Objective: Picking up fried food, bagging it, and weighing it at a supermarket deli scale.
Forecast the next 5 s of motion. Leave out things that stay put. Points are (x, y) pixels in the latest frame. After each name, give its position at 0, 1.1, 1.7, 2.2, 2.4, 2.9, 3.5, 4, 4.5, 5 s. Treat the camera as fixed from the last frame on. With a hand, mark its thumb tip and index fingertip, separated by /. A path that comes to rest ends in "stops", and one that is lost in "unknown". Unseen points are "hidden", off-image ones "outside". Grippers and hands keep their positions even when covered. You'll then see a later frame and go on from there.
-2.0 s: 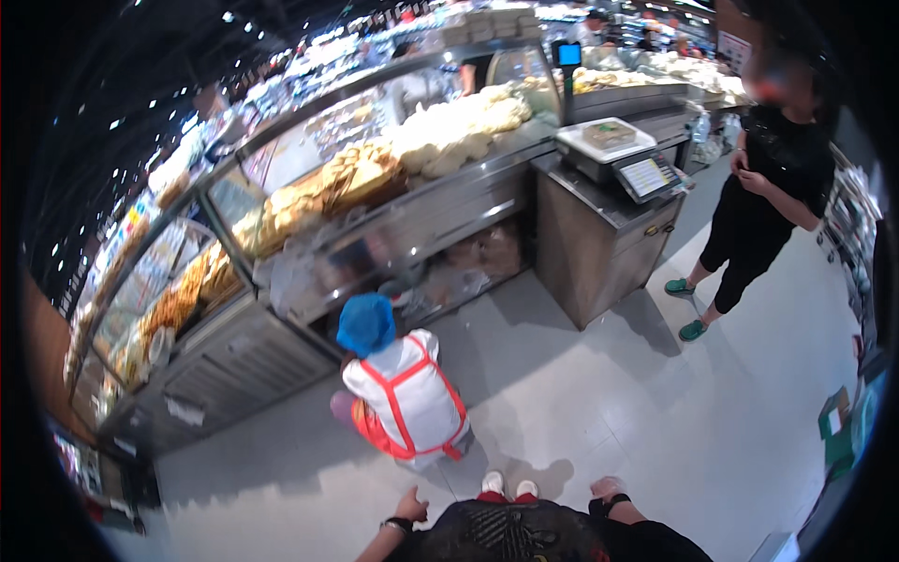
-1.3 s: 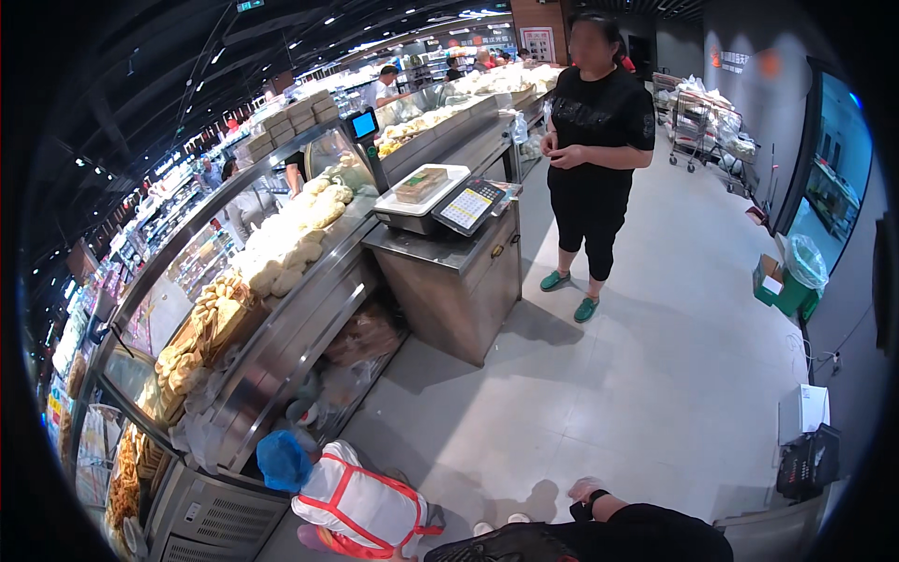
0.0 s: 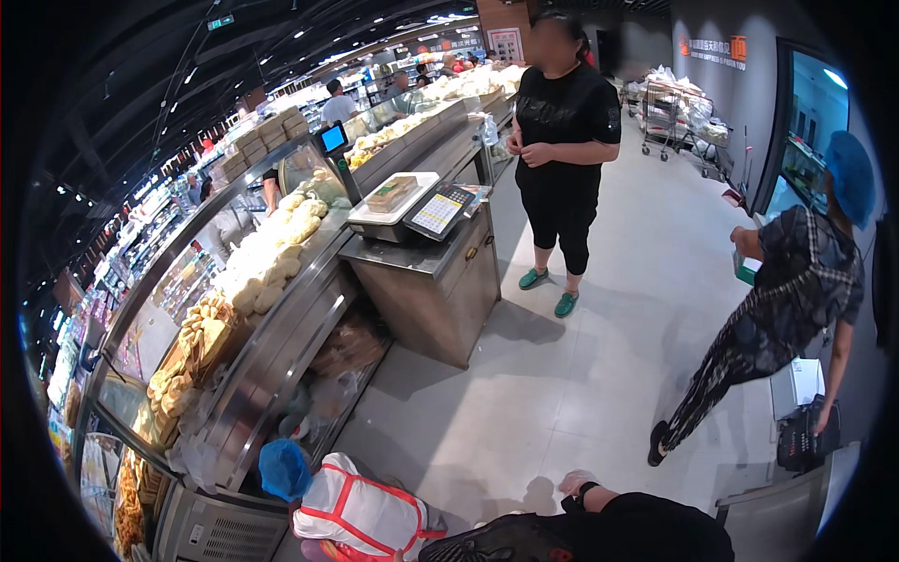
left hand: (416, 552)/(402, 542) outside outside outside outside/(414, 560) outside outside/(399, 551) (443, 508)/(425, 496) (500, 437)/(479, 429) (480, 426)/(463, 422)
right hand: (562, 487)/(566, 487) (580, 487)/(579, 486) (572, 483)/(570, 482) (561, 487)/(564, 486) (565, 489)/(570, 488) (565, 490)/(567, 488) (560, 489)/(566, 486) (599, 466)/(601, 465) (644, 417)/(643, 418) (632, 384)/(634, 384)

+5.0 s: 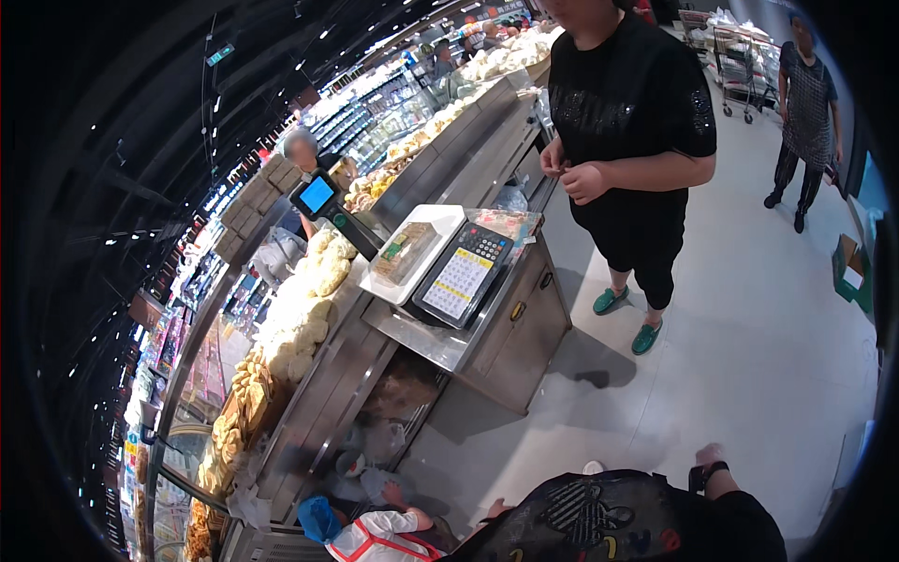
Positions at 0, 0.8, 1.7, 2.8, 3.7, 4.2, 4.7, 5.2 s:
left hand: (517, 503)/(504, 492) (533, 499)/(513, 496) (542, 499)/(526, 497) (549, 510)/(534, 509) (551, 510)/(530, 517) (537, 510)/(514, 515) (542, 506)/(516, 507) (541, 500)/(518, 505)
right hand: (700, 463)/(703, 462) (685, 384)/(689, 385) (678, 386)/(680, 385) (678, 369)/(681, 367) (664, 380)/(664, 379) (659, 386)/(663, 386) (662, 380)/(667, 381) (666, 382)/(666, 381)

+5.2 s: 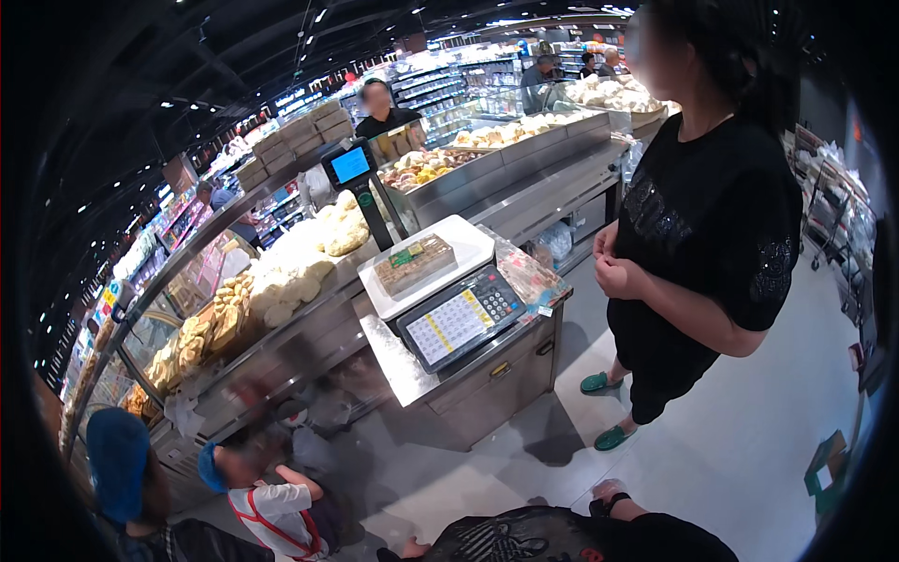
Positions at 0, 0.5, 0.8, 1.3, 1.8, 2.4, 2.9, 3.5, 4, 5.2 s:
left hand: (432, 540)/(411, 532) (433, 543)/(417, 535) (435, 541)/(418, 533) (426, 545)/(409, 536) (346, 548)/(344, 541) outside outside outside (381, 557)/(376, 552) (368, 522)/(348, 547)
right hand: (597, 497)/(598, 495) (596, 499)/(598, 497) (591, 494)/(599, 495) (589, 499)/(592, 495) (600, 489)/(607, 488) (608, 501)/(608, 500) (622, 491)/(624, 486) (570, 477)/(570, 474) (590, 493)/(596, 492) (570, 483)/(574, 483)

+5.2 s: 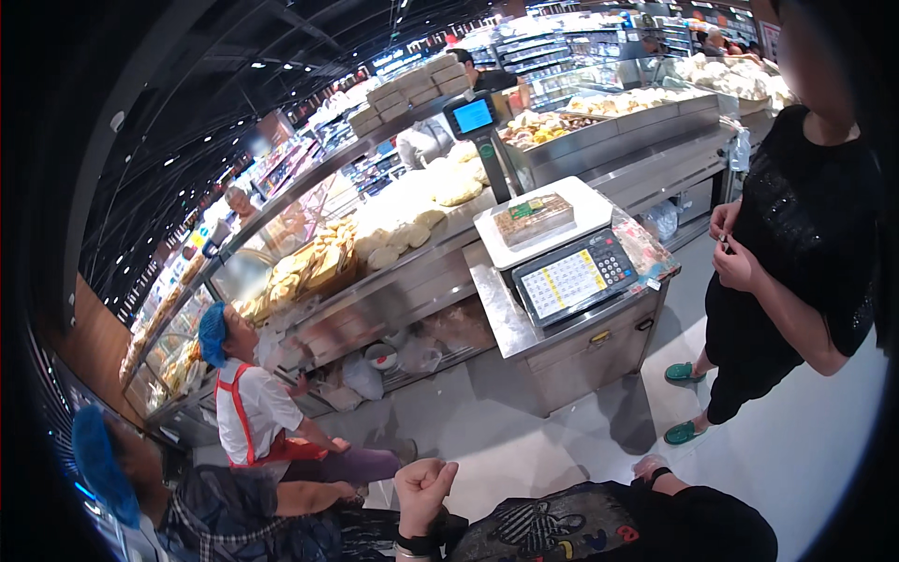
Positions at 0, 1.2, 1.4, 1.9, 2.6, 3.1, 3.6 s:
left hand: (454, 466)/(425, 489) (486, 438)/(457, 462) (487, 441)/(457, 465) (483, 451)/(454, 475) (574, 510)/(567, 539) (623, 499)/(612, 531) (632, 489)/(618, 523)
right hand: (637, 468)/(640, 469) (650, 473)/(650, 473) (650, 473)/(650, 472) (648, 482)/(647, 481) (685, 449)/(686, 448) (699, 464)/(698, 460) (701, 458)/(701, 456)

